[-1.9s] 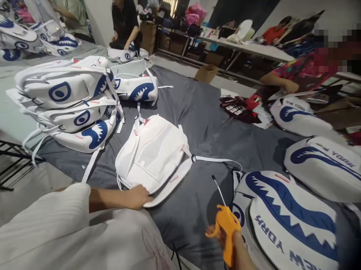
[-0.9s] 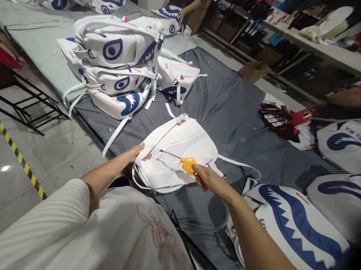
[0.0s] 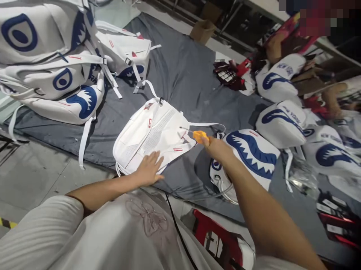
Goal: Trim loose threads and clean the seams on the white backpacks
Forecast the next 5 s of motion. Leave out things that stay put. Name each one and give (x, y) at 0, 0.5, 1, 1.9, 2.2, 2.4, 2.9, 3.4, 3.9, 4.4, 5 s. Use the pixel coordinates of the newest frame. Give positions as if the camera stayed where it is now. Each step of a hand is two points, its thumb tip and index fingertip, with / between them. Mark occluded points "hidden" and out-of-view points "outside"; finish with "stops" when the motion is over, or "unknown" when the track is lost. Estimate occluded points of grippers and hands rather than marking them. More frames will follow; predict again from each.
orange air blow gun: (201, 137) (192, 177) (189, 160) (159, 185) (147, 179) (159, 183) (159, 183) (160, 194) (170, 185) (169, 170) (166, 172)
left hand: (161, 175)/(161, 156) (150, 148)/(150, 152) (150, 150)/(151, 152) (127, 136)/(134, 142) (125, 135)/(135, 144) (125, 132)/(135, 142) (124, 131)/(137, 141) (127, 135)/(138, 144) stops
right hand: (197, 141)/(200, 146) (200, 173)/(200, 184) (192, 161)/(194, 166) (156, 191)/(159, 196) (146, 184)/(149, 188) (156, 188)/(158, 193) (157, 188)/(158, 193) (158, 198)/(160, 204) (168, 188)/(173, 197) (166, 172)/(172, 182) (165, 174)/(169, 184)

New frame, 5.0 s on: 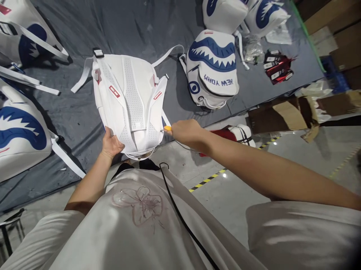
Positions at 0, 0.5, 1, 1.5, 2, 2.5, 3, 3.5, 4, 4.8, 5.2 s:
orange air blow gun: (168, 129) (169, 138) (171, 136) (173, 134) (197, 107) (193, 112) (189, 111) (188, 110) (191, 109) (189, 108) (190, 106)
white shark-print backpack: (128, 103) (128, 102) (129, 104) (134, 108) (168, 116) (152, 123) (149, 121) (150, 119) stops
left hand: (106, 127)/(123, 125) (104, 127)/(120, 125) (114, 129)/(117, 137) (121, 113)/(113, 114) (178, 93)/(178, 97) (171, 100)/(171, 96) (172, 94)/(169, 97) (174, 91)/(171, 94) stops
right hand: (168, 131)/(177, 135) (174, 144)/(179, 147) unknown

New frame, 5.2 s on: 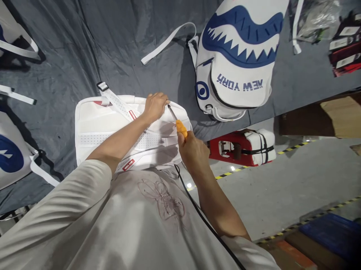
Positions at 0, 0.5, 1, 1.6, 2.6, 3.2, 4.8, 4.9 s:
orange air blow gun: (181, 128) (180, 127) (183, 128) (183, 127) (183, 124) (184, 124) (192, 136) (190, 136)
left hand: (167, 101)/(166, 103) (168, 100)/(167, 103) (168, 100)/(167, 103) (168, 101)/(167, 103) (169, 101)/(167, 104) (169, 100)/(167, 104) (162, 108)/(165, 98) (163, 109)/(166, 100)
right hand: (179, 134)/(185, 140) (179, 132)/(185, 138) (181, 133)/(187, 139) (180, 132)/(187, 139) (180, 129)/(189, 136) (180, 127)/(189, 134) (193, 139)/(189, 141) (191, 140)/(187, 138)

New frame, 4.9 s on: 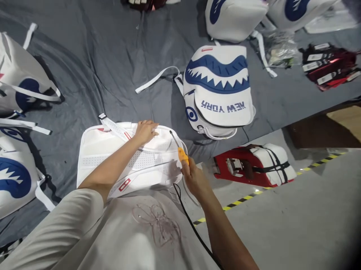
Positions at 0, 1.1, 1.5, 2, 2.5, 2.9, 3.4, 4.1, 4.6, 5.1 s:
orange air blow gun: (183, 156) (172, 147) (173, 146) (193, 151) (169, 180) (172, 197) (143, 192) (151, 193) (156, 191) (179, 209)
white shark-print backpack: (130, 159) (129, 156) (128, 154) (134, 157) (122, 141) (113, 129) (114, 126) (122, 123) (119, 127) (120, 107)
left hand: (157, 133)/(159, 125) (157, 123)/(158, 124) (156, 123)/(158, 123) (87, 186)/(60, 180) unknown
right hand: (183, 160)/(181, 158) (171, 152)/(173, 147) (173, 152)/(174, 147) (188, 154)/(186, 156) (165, 189)/(165, 189) (170, 199)/(170, 200) (142, 200)/(147, 198) (153, 200)/(159, 197) (157, 196)/(161, 195) (182, 215)/(173, 218)

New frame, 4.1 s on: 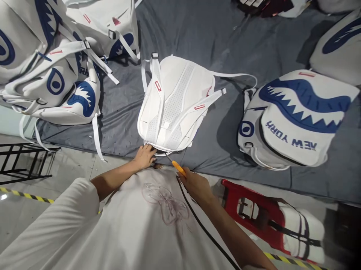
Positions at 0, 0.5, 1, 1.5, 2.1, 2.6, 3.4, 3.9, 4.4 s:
orange air blow gun: (179, 169) (183, 170) (225, 182) (192, 174) (175, 154) (165, 141) (188, 151) (204, 157) hidden
white shark-print backpack: (176, 103) (174, 105) (197, 84) (174, 120) (183, 122) (180, 127) (176, 119) (175, 118) (178, 116)
left hand: (154, 159)/(157, 152) (159, 146)/(169, 135) (169, 117)/(169, 105) (157, 151)/(163, 143) (202, 139)/(201, 140) (202, 110)/(191, 112) (195, 107)/(185, 115) (182, 90)/(174, 102) (189, 101)/(179, 110)
right hand: (180, 174)/(184, 176) (184, 173)/(184, 176) (231, 184)/(208, 189) (197, 174)/(189, 180) unknown

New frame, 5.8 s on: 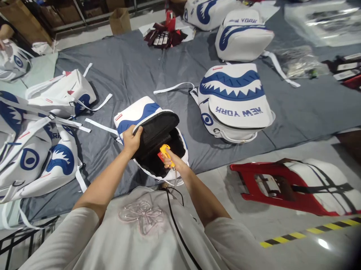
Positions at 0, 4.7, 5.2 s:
orange air blow gun: (166, 151) hidden (211, 160)
white shark-print backpack: (151, 137) (184, 87) (184, 87)
white shark-print backpack: (11, 120) (42, 152) (140, 151)
left hand: (141, 126)/(136, 136) (86, 148)/(88, 152) (127, 161)/(120, 152)

